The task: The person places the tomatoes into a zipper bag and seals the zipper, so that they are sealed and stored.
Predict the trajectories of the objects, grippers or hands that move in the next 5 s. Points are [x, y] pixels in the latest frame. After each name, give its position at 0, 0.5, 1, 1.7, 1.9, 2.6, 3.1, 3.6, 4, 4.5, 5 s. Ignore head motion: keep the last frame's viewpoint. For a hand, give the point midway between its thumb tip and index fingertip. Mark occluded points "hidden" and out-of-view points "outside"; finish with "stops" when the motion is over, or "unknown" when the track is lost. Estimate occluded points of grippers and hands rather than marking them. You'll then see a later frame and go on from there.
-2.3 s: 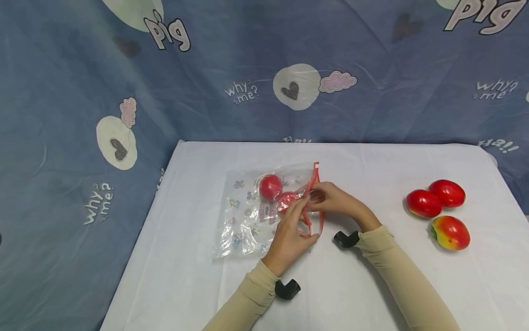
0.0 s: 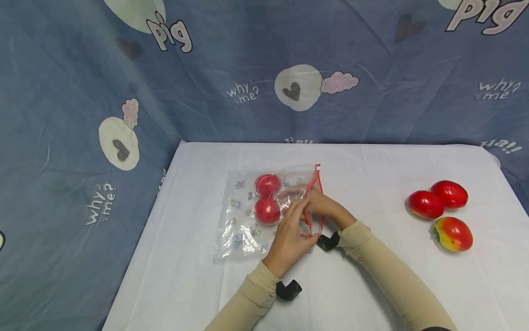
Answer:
red tomato: [426, 204] [426, 204] [426, 204] [426, 204] [426, 204] [426, 204] [426, 204] [426, 202] [425, 202] [423, 202] [415, 200]

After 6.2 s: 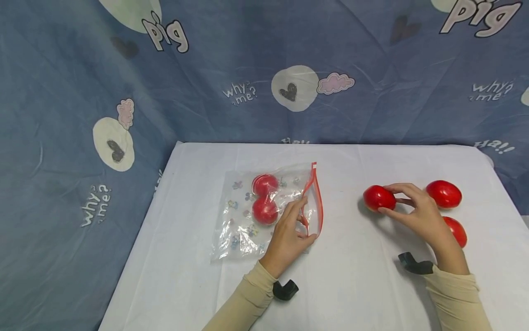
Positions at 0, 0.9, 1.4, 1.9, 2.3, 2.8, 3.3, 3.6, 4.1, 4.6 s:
red tomato: [379, 199] [361, 201] [347, 203] [333, 202] [323, 201] [317, 206] [312, 210] [308, 210] [290, 209] [281, 212]
right hand: [374, 200] [358, 202] [343, 204] [328, 202] [317, 202] [308, 205] [300, 208] [305, 207] [299, 208] [295, 209]

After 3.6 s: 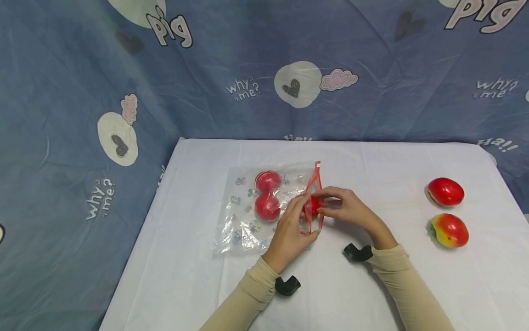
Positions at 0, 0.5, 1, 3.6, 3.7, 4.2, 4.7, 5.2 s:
red tomato: [311, 206] [293, 205] [283, 208] [265, 214] stops
right hand: [307, 204] [301, 205] [297, 205] unknown

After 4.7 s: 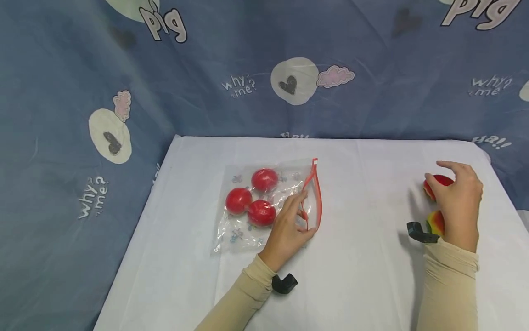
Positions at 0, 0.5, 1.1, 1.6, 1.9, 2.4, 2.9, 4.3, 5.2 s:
red tomato: [439, 187] [438, 187] [438, 184] [426, 183] [412, 180] [410, 179] [397, 174] [316, 199] [311, 207]
right hand: [419, 167] [432, 180] [434, 176] [421, 178] [407, 174] [401, 172] [388, 168] [305, 197] [305, 203]

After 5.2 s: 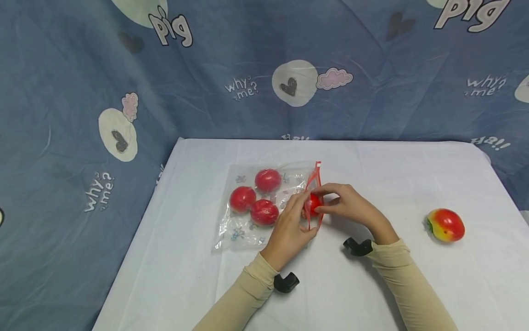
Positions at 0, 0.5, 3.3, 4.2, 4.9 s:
red tomato: [312, 204] [293, 203] [268, 213] stops
right hand: [306, 201] [300, 203] [292, 208] [371, 201] [458, 214]

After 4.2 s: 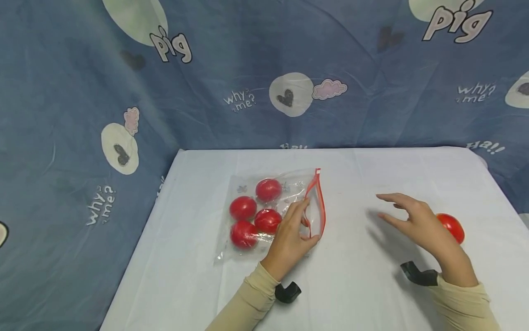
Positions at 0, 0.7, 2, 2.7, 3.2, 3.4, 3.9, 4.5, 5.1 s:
red and yellow tomato: [449, 229] [452, 230] [427, 228] [421, 226] [413, 225] [407, 224] [388, 220] [361, 211] [336, 205]
right hand: [369, 206] [457, 218] [418, 224] [415, 223] [409, 222] [402, 221] [383, 217] [355, 207] [331, 202]

